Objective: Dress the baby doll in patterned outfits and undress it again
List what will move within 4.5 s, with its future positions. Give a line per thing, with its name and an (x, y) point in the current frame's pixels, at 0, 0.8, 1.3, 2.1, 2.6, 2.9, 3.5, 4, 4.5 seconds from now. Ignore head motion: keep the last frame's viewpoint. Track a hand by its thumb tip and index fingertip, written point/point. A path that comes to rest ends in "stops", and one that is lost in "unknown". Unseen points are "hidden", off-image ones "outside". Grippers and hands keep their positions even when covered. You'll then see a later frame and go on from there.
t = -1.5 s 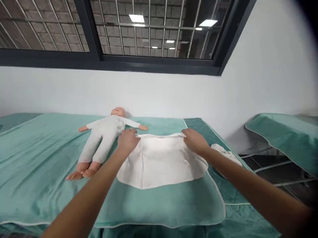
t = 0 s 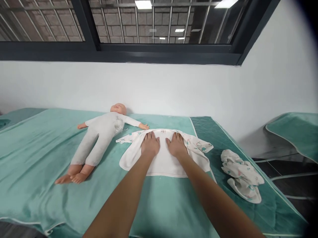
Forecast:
left hand: (158, 137)/(152, 132) (158, 141)/(153, 136) (125, 146)/(124, 139) (124, 143)/(125, 139) (127, 143)/(128, 140) (127, 144)/(128, 140) stops
right hand: (168, 138)/(176, 133) (171, 139)/(171, 137) (169, 142)/(166, 136) (166, 142)/(161, 139) (197, 140)/(199, 138) (206, 142)/(201, 139) (189, 140)/(187, 138) (181, 147)/(181, 142) (193, 139)/(194, 135)

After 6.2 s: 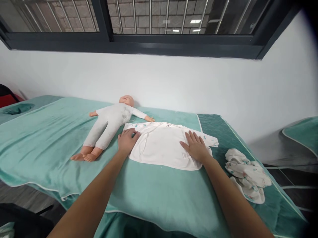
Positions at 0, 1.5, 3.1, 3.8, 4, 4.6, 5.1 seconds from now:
baby doll: (113, 118) (109, 118) (168, 137) (173, 139) (174, 140) stops
patterned baby shirt: (166, 145) (166, 145) (144, 150) (151, 150) stops
left hand: (138, 133)/(137, 134) (98, 122)/(104, 125) (148, 137)/(151, 135) (139, 128)/(141, 130) (138, 128)/(140, 129) (140, 126)/(141, 129) (148, 128)/(148, 130)

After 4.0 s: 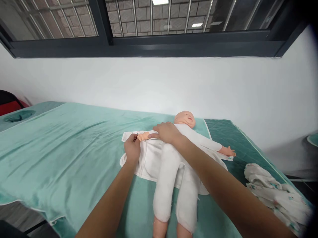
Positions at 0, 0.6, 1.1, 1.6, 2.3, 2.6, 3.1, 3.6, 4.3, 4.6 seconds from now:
baby doll: (181, 153) (183, 154) (182, 153) (178, 152) (178, 148) (175, 147) (172, 148) (176, 149) (170, 139) (169, 138)
patterned baby shirt: (154, 160) (154, 160) (156, 161) (156, 160) (156, 160) (194, 164) (194, 168) (192, 167) (161, 137) (189, 170)
left hand: (139, 138)/(141, 138) (142, 136)/(142, 139) (150, 138)/(150, 140) (150, 139)/(151, 139) (154, 130)/(156, 133) (159, 123)/(159, 127) (172, 132)/(171, 130) (179, 140)/(175, 130) (204, 144)/(207, 142) (204, 141)/(207, 140)
right hand: (148, 135)/(157, 135) (150, 135)/(158, 134) (152, 134)/(156, 132) (182, 127)/(181, 122) (195, 133)/(197, 129) (189, 134)/(192, 128) (186, 136)/(189, 129) (185, 136)/(188, 130) unknown

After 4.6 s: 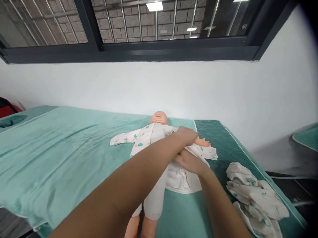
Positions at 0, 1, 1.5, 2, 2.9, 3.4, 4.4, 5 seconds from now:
baby doll: (157, 140) (154, 143) (154, 145) (155, 160) stops
patterned baby shirt: (174, 172) (178, 160) (180, 154) (158, 147) (155, 147) (158, 146) (151, 147) (157, 147)
left hand: (189, 143)/(192, 141) (182, 140)/(184, 138) (184, 142)/(185, 131) (158, 125)/(162, 124) (132, 178)/(136, 173) (133, 176)/(136, 174) (125, 175)/(132, 172) (130, 174)/(133, 168)

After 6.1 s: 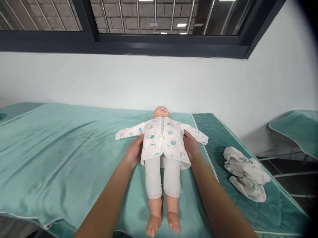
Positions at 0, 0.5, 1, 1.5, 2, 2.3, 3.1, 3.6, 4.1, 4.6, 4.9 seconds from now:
baby doll: (163, 151) (161, 147) (161, 144) (161, 141) stops
patterned baby shirt: (163, 138) (163, 135) (163, 132) (163, 131) (163, 130) (163, 131) (162, 131) (163, 132) (162, 133) (162, 129) (163, 129)
left hand: (145, 135)/(149, 136) (147, 129)/(146, 126) (139, 125)/(141, 122) (138, 122)/(140, 120) (120, 126)/(112, 125) (135, 123)/(130, 120) (144, 157)/(143, 150) (141, 159)/(142, 159) (143, 156)/(142, 160) (151, 145)/(150, 139) (138, 138)/(140, 140)
right hand: (184, 130)/(176, 131) (185, 129)/(176, 127) (183, 124)/(175, 123) (183, 123)/(177, 122) (191, 124)/(190, 120) (204, 124)/(210, 121) (184, 157)/(185, 148) (185, 157)/(185, 150) (185, 158)/(186, 152) (180, 155)/(176, 148) (177, 148)/(176, 146)

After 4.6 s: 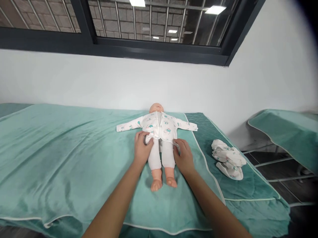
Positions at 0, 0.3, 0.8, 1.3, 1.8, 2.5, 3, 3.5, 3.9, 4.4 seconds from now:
patterned baby pants: (229, 159) (229, 159) (229, 159) (229, 159) (228, 157) hidden (165, 195) (155, 196) (164, 207) (171, 193)
left hand: (150, 139)/(150, 135) (139, 134)/(140, 136) (130, 136)/(131, 137) (137, 145)/(134, 144) (151, 162)/(150, 162) unknown
right hand: (177, 147)/(173, 141) (174, 141)/(172, 139) (197, 145)/(196, 146) unknown

